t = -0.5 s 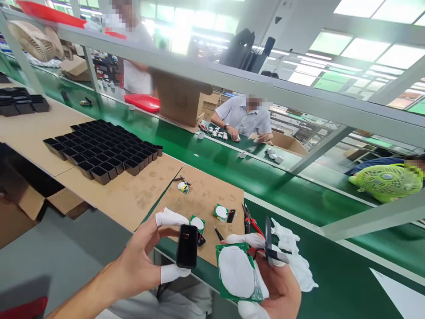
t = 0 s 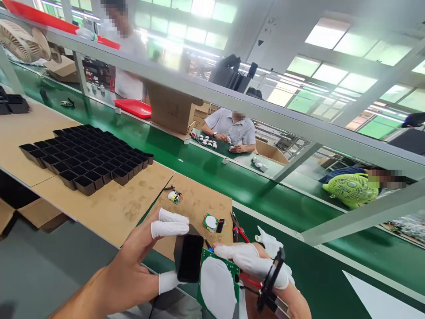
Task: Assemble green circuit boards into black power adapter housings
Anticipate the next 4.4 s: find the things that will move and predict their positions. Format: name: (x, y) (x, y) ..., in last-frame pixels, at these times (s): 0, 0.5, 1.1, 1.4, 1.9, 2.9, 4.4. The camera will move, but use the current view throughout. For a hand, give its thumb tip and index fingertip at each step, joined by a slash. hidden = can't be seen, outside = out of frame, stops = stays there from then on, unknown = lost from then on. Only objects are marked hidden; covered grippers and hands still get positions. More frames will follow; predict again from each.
black adapter housing: (189, 258) (166, 238) (150, 240) (149, 240) (153, 240) (183, 205) (185, 213)
green circuit board with plug cap: (218, 286) (178, 252) (152, 247) (148, 241) (155, 242) (189, 205) (193, 210)
left hand: (179, 266)/(186, 234) (159, 249)/(169, 219) (145, 253)/(154, 221) (146, 253)/(152, 216) (148, 251)/(158, 218) (184, 216)/(190, 202) (183, 220)/(193, 201)
right hand: (196, 304)/(229, 258) (169, 270)/(192, 235) (150, 260)/(162, 231) (142, 260)/(154, 226) (147, 264)/(161, 220) (184, 215)/(192, 195) (186, 223)/(196, 197)

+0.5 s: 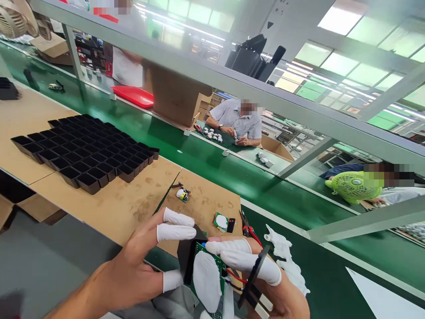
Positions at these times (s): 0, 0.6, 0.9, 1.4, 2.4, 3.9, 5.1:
black adapter housing: (188, 255) (169, 256) (168, 255) (172, 256) (195, 208) (196, 215) (195, 221)
green circuit board with plug cap: (208, 279) (178, 273) (174, 268) (180, 266) (202, 209) (205, 213) (203, 213)
left hand: (178, 264)/(193, 236) (164, 269)/(174, 236) (163, 267)/(172, 230) (165, 264)/(177, 232) (197, 219)/(202, 205) (194, 223)/(205, 203) (189, 227)/(201, 206)
right hand: (198, 299)/(224, 261) (175, 287)/(190, 256) (168, 290)/(182, 252) (171, 289)/(187, 241) (198, 220)/(205, 198) (199, 227)/(208, 199) (197, 226)/(204, 201)

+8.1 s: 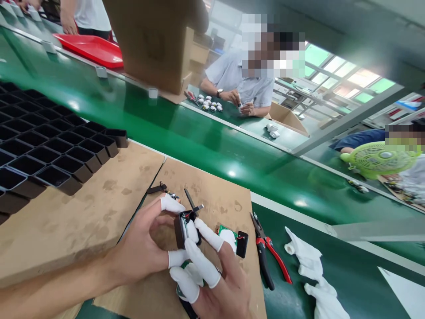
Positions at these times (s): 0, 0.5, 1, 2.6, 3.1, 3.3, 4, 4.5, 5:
black adapter housing: (185, 231) (216, 260) outside outside outside outside outside outside outside
green circuit board with plug cap: (191, 230) (215, 208) (147, 283) (90, 275) (79, 276) (69, 283) (60, 303) (61, 301) (74, 292)
left hand: (188, 250)/(186, 218) (189, 293)/(173, 252) outside/(137, 311) outside/(87, 294) outside/(78, 306) outside/(69, 311) outside outside outside
right hand: (173, 272)/(183, 242) (220, 307)/(242, 241) outside unknown

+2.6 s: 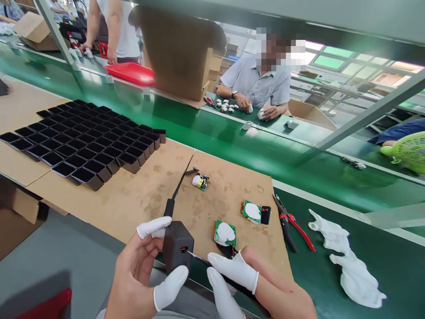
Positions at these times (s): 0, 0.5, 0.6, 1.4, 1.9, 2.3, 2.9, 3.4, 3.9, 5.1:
black adapter housing: (178, 247) (177, 251) (176, 251) (172, 253) (172, 253) (173, 252) (179, 248) (186, 250) (177, 217) (189, 226)
green circuit board with plug cap: (169, 210) (162, 211) (158, 213) (156, 222) (155, 223) (159, 221) (175, 213) (185, 217) (170, 199) (191, 220)
black tweezers: hidden hidden hidden (206, 275) (208, 284) (209, 286) (251, 272) (275, 264) (271, 261) (271, 261)
left hand: (185, 262)/(166, 224) (182, 264)/(163, 228) (179, 262)/(160, 228) (181, 264)/(169, 239) (178, 263)/(166, 242) (172, 259)/(167, 239) (179, 252)/(172, 222) (190, 256)/(178, 220) (177, 222)/(168, 207) (183, 237)/(186, 223)

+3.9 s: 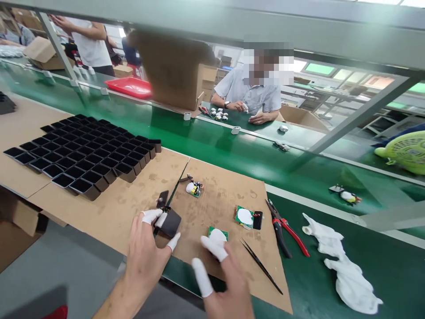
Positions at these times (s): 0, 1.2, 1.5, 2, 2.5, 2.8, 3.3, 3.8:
black adapter housing: (169, 223) (173, 231) (172, 231) (166, 231) (166, 230) (172, 231) (172, 236) (189, 232)
green circuit board with plug cap: (162, 206) (182, 225) (182, 226) (178, 225) (179, 226) (184, 228) (183, 231) hidden
left hand: (169, 228)/(160, 213) (176, 243)/(178, 229) (173, 242)/(178, 229) (174, 241)/(176, 232) (167, 241)/(173, 235) (170, 250)/(177, 233) (172, 251)/(178, 237) (178, 249)/(167, 218)
right hand: (201, 256)/(205, 238) (183, 227)/(180, 222) (181, 227)/(179, 220) (184, 233)/(175, 231) (183, 240)/(177, 245) (196, 253)/(178, 247) (195, 255)/(178, 242) (202, 235)/(203, 224)

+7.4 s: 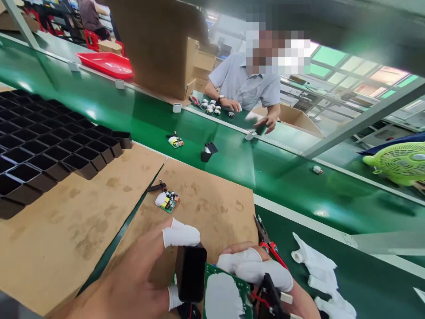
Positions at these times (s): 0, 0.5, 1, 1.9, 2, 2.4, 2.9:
green circuit board with plug cap: (224, 296) (206, 288) (199, 285) (208, 283) (211, 289) (202, 283) (198, 280)
black adapter housing: (191, 273) (185, 275) (182, 274) (186, 271) (188, 272) (184, 272) (182, 271)
right hand: outside/(225, 280) outside/(216, 258) outside/(209, 256) outside/(219, 256) outside/(223, 258) outside/(212, 253) outside/(209, 252)

